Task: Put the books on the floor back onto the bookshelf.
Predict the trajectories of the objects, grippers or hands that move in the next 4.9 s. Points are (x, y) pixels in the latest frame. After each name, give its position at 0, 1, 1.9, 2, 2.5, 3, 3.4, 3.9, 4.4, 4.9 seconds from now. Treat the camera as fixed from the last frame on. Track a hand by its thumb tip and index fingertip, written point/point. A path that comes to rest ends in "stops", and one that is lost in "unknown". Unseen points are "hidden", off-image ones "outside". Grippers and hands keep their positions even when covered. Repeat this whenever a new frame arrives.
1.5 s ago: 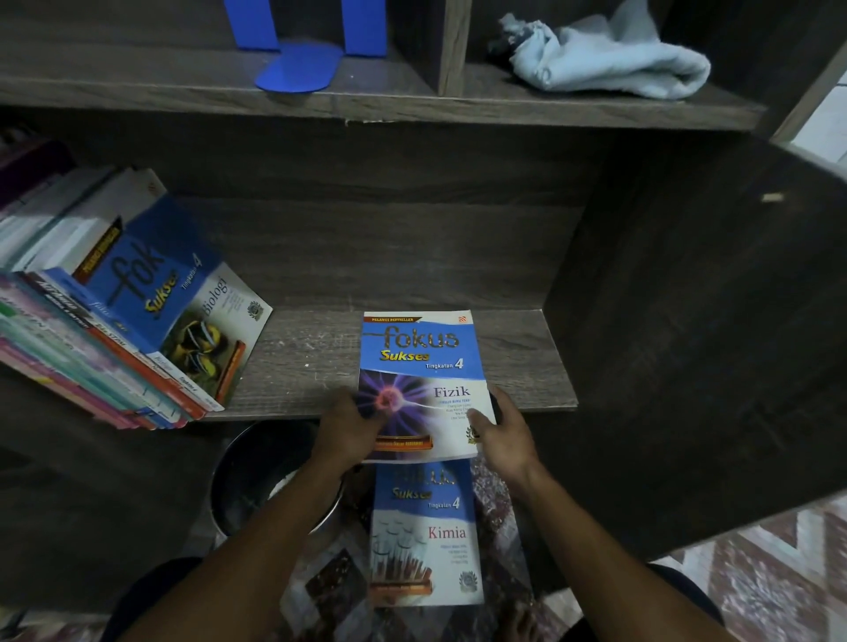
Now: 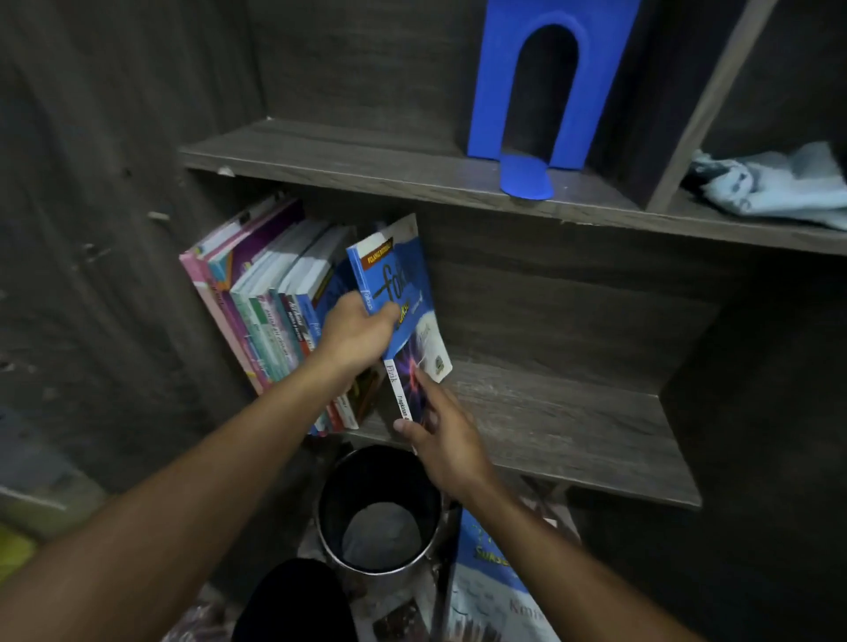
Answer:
blue and white Fizik textbook: (408, 315) (378, 335) (373, 334) (372, 333) (338, 354) stops
blue and white Kimia textbook: (496, 589) (496, 589) (496, 589) (496, 589) (496, 589) (496, 589) (496, 589) (496, 589) (512, 580) (509, 580)
left hand: (395, 306)/(406, 312) (308, 325)/(302, 279) (307, 345)/(297, 286) (305, 355)/(298, 292) (375, 446)/(373, 385) (471, 557)/(469, 496) (500, 607)/(498, 555) (500, 601)/(493, 558) (478, 606)/(471, 560) (480, 592)/(469, 579)
right hand: (394, 423)/(413, 365) (351, 414)/(363, 360) (326, 420)/(333, 367) (332, 421)/(332, 366) (414, 463)/(416, 397) (529, 568)/(533, 498) (554, 614)/(559, 556) (537, 627)/(548, 574) (522, 602)/(544, 570) (522, 599)/(547, 584)

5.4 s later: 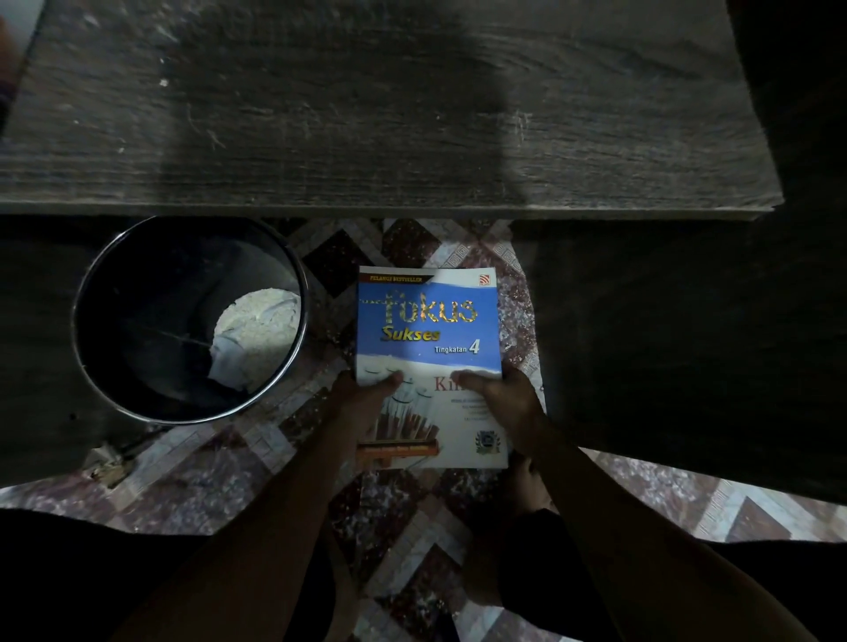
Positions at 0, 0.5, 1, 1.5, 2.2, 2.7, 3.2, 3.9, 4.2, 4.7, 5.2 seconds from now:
blue and white Kimia textbook: (430, 367) (434, 374) (436, 375) (434, 375) (436, 379) (440, 378) (445, 425) (458, 313) (456, 129) (455, 119) (451, 132)
left hand: (400, 376)/(390, 372) (407, 374)/(398, 373) (401, 364)/(396, 354) (389, 376)/(371, 342) (376, 383)/(360, 342) (381, 385)/(367, 346) (350, 462)/(336, 397) (227, 372)/(170, 202) (286, 86)/outside (372, 67)/outside (364, 90)/(334, 67)
right hand: (453, 378)/(464, 368) (461, 386)/(459, 383) (466, 380)/(463, 380) (473, 381)/(469, 373) (491, 393)/(488, 369) (494, 393)/(493, 372) (543, 489)/(547, 436) (681, 461)/(705, 318) (633, 149)/(621, 69) (573, 115)/(554, 86) (558, 121)/(555, 85)

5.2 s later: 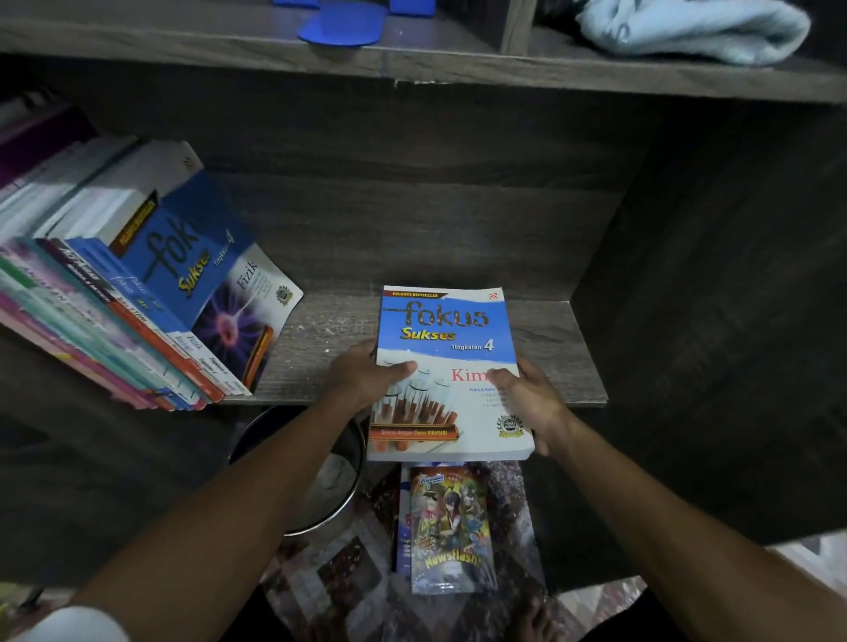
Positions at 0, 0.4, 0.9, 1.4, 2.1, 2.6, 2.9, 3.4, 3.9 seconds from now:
blue and white Kimia textbook: (447, 368) (445, 370) (417, 371) (427, 380) (237, 269) (223, 282) (219, 290) (220, 280) (232, 276)
blue and white Kimia textbook: hidden hidden (497, 375) (494, 363) (443, 378) stops
left hand: (413, 362)/(401, 350) (403, 362)/(377, 367) (371, 359)/(388, 358) (388, 349)/(397, 353) (218, 259)/(220, 264) (212, 300)/(200, 303) (198, 285)/(179, 336) (225, 294)/(193, 338) (255, 362)/(246, 386)
right hand: (486, 371)/(485, 357) (512, 373)/(492, 374) (497, 406)/(503, 367) (491, 408)/(495, 377) (491, 415)/(502, 372) (488, 419)/(502, 375) stops

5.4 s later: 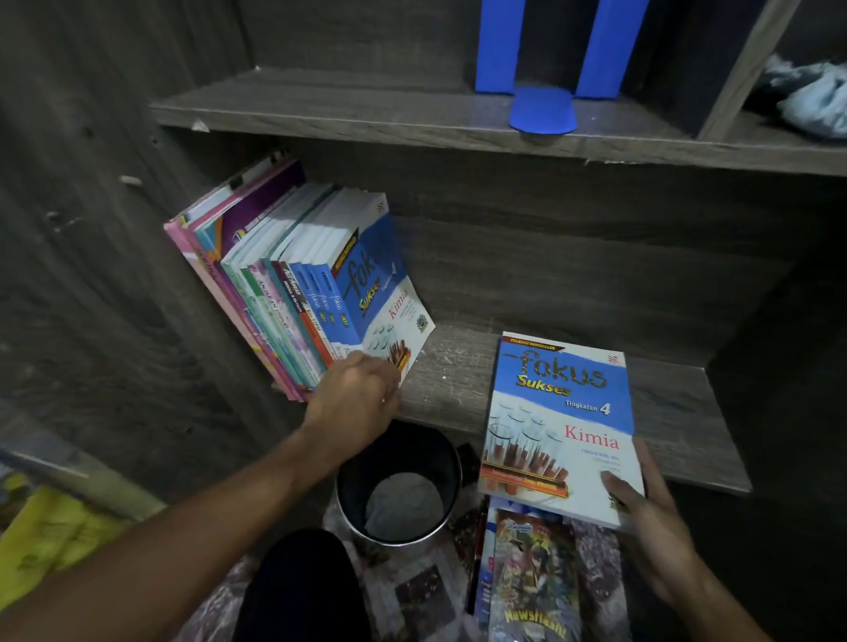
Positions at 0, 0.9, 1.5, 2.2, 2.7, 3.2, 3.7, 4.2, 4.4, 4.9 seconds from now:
blue and white Kimia textbook: (560, 426) (559, 426) (560, 427) (558, 427) (562, 426) (558, 434) (557, 437) (527, 395) (490, 372) (390, 294)
yellow cartoon comic book: hidden hidden hidden hidden hidden hidden hidden (591, 429) (570, 427) (564, 426)
left hand: (401, 388)/(395, 383) (383, 373)/(374, 391) (382, 367)/(359, 378) (366, 337)/(342, 322) (524, 441)/(513, 440) (510, 454)/(515, 445) (521, 413)/(523, 428) (506, 386)/(510, 379) (477, 367)/(485, 356) (402, 332)/(386, 328)
right hand: (599, 480)/(614, 436) (599, 482)/(617, 436) (600, 481)/(619, 436) (601, 484)/(620, 435) (600, 482)/(619, 435) (641, 448)/(625, 430) (628, 457)/(614, 442) (594, 473)/(610, 430) stops

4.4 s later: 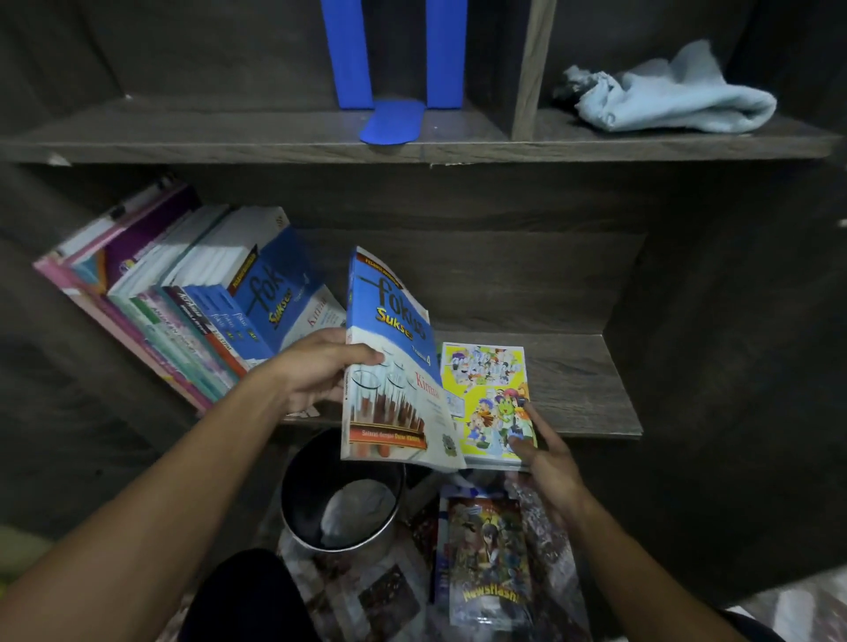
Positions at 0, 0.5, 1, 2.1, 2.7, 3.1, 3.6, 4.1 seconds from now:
blue and white Kimia textbook: (397, 364) (295, 305) (303, 308) (306, 314) (304, 316) (302, 314) (273, 291) (273, 291)
left hand: (382, 361)/(391, 350) (309, 339)/(296, 338) (311, 354)/(285, 357) (319, 380)/(305, 403) (325, 376)/(298, 399) (313, 376)/(293, 394) (454, 424)/(443, 438) (437, 429)/(433, 420)
right hand: (507, 440)/(517, 400) (507, 442)/(516, 401) (508, 446)/(514, 404) (509, 449)/(516, 406) (509, 451)/(516, 407) (509, 454)/(516, 409) (508, 453)/(521, 413) (524, 440)/(522, 411)

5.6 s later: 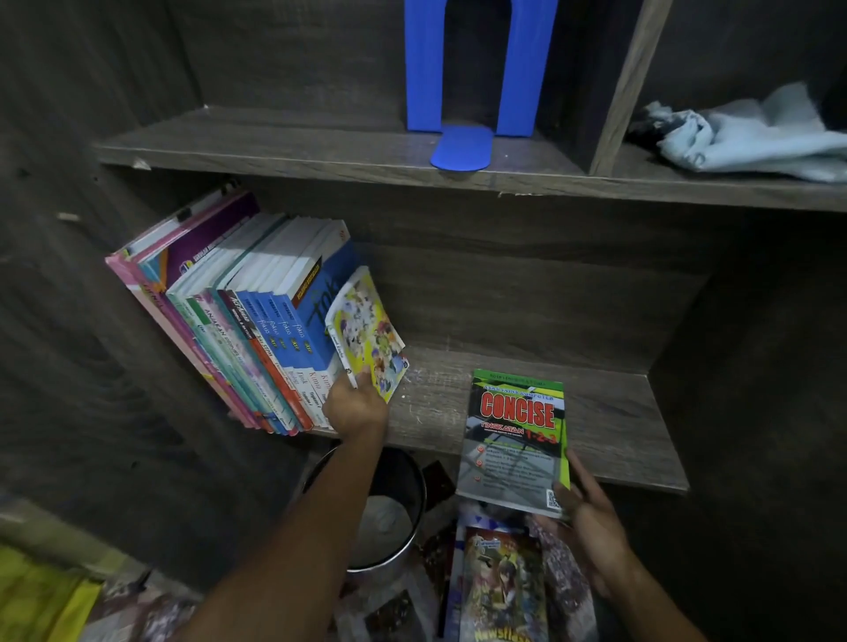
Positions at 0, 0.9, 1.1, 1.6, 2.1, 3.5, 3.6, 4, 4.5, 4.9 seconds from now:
yellow cartoon comic book: (367, 335) (360, 342) (360, 344) (360, 344) (360, 344) (360, 344) (360, 344) (360, 344) (327, 324) (330, 374)
green and grey Concise book: (515, 441) (515, 442) (516, 441) (521, 443) (520, 447) (360, 326) (354, 327) (350, 328) (359, 334) (353, 338)
left hand: (361, 368)/(354, 371) (364, 388)/(347, 404) (406, 424)/(391, 434) (485, 455)/(479, 462) (486, 454)/(484, 460) (359, 335)/(339, 297) (348, 337)/(326, 303) (333, 343)/(313, 303) (320, 352)/(304, 348) (308, 384)/(297, 346)
right hand: (554, 484)/(562, 449) (555, 485)/(565, 449) (556, 485)/(564, 451) (559, 487)/(562, 451) (555, 493)/(560, 459) (362, 406)/(365, 370) (363, 400)/(357, 386) (368, 403)/(361, 374) (342, 420)/(369, 368) (327, 450)/(348, 395)

